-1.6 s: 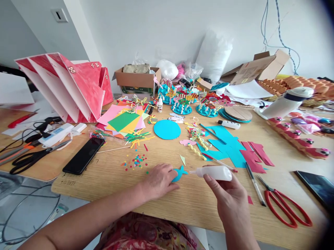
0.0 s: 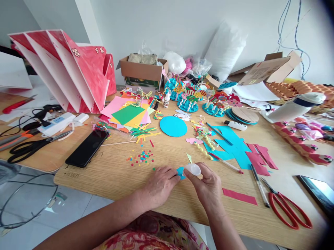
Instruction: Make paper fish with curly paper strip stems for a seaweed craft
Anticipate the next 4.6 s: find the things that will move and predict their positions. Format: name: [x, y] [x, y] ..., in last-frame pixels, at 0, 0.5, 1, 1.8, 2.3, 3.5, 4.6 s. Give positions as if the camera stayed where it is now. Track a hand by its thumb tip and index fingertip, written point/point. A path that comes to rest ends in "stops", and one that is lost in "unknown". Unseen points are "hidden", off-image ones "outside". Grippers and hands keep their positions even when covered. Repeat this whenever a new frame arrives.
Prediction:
glue bottle with yellow label: [193, 169] [205, 169] [201, 169] [196, 171] [195, 170] [199, 170] [197, 172]
right hand: [186, 168]/[190, 177] [198, 169]/[197, 168] [194, 172]/[193, 166] [189, 172]/[190, 172] [189, 170]/[190, 174] [192, 171]/[193, 171] [191, 171]/[192, 176]

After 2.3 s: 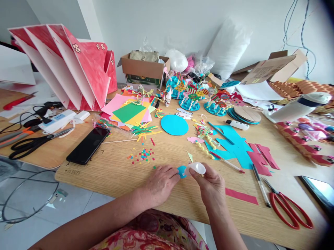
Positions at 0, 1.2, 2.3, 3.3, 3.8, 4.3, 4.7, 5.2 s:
glue bottle with yellow label: [196, 169] [201, 170] [198, 171] [207, 170] [203, 172] [203, 172] [201, 171] [200, 169]
right hand: [190, 169]/[191, 173] [193, 170]/[194, 170] [192, 170]/[193, 175] [203, 170]/[200, 166] [197, 177]/[197, 164] [195, 178]/[197, 168] [193, 176]/[196, 168] [192, 174]/[193, 167]

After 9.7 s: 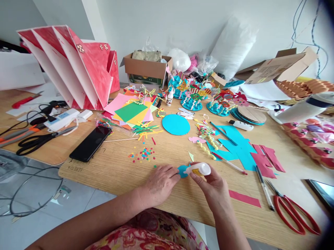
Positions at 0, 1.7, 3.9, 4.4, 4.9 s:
glue bottle with yellow label: [199, 169] hidden hidden [248, 178] [248, 178]
green curly paper strip: hidden hidden [161, 86] [226, 176] [213, 181]
left hand: [177, 182]/[182, 180] [177, 183]/[177, 180] [175, 178]/[176, 177] [195, 159]/[190, 151] [194, 160]/[202, 162]
right hand: [192, 173]/[193, 166] [198, 149]/[199, 145] [153, 96]/[157, 96] [206, 162]/[206, 165] [226, 173]/[218, 173]

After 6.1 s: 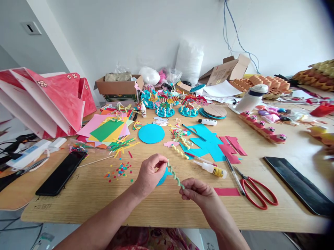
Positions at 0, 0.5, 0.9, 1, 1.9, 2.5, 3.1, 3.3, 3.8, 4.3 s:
green curly paper strip: [175, 177] [172, 175] [171, 177] [168, 176] [163, 181] [163, 181] [162, 181] [163, 181] [166, 184] [169, 186]
left hand: [164, 164]/[168, 164] [167, 171]/[171, 174] [170, 174]/[169, 175] [163, 173]/[164, 171] [154, 183]/[163, 181] [157, 183]/[164, 182] [152, 177]/[162, 179] [154, 179]/[165, 179] [157, 180]/[166, 181] [160, 189]/[165, 188]
right hand: [182, 188]/[180, 188] [175, 177]/[172, 178] [173, 181]/[171, 182] [172, 182]/[171, 183] [167, 183]/[162, 186] [167, 182]/[163, 187] [167, 183]/[163, 187] [168, 183]/[163, 186] [168, 183]/[162, 186] [173, 188]/[171, 192]

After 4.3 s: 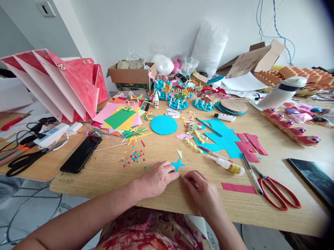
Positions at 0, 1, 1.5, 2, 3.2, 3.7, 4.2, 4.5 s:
green curly paper strip: [182, 176] [186, 184] [187, 183] [183, 181] [188, 184] [187, 183] [185, 182] [184, 182]
light green paper triangle: [180, 153] [180, 153] [180, 153] [180, 153] [181, 156] [154, 166] [120, 179] [120, 179]
left hand: [173, 178]/[178, 178] [174, 185]/[182, 181] [174, 182]/[181, 175] stops
right hand: [187, 179]/[185, 182] [193, 186]/[188, 190] [187, 184]/[185, 187] [186, 182]/[183, 186] [183, 152]/[181, 154] [134, 161]/[129, 163] [174, 172]/[173, 177] [185, 187]/[182, 187]

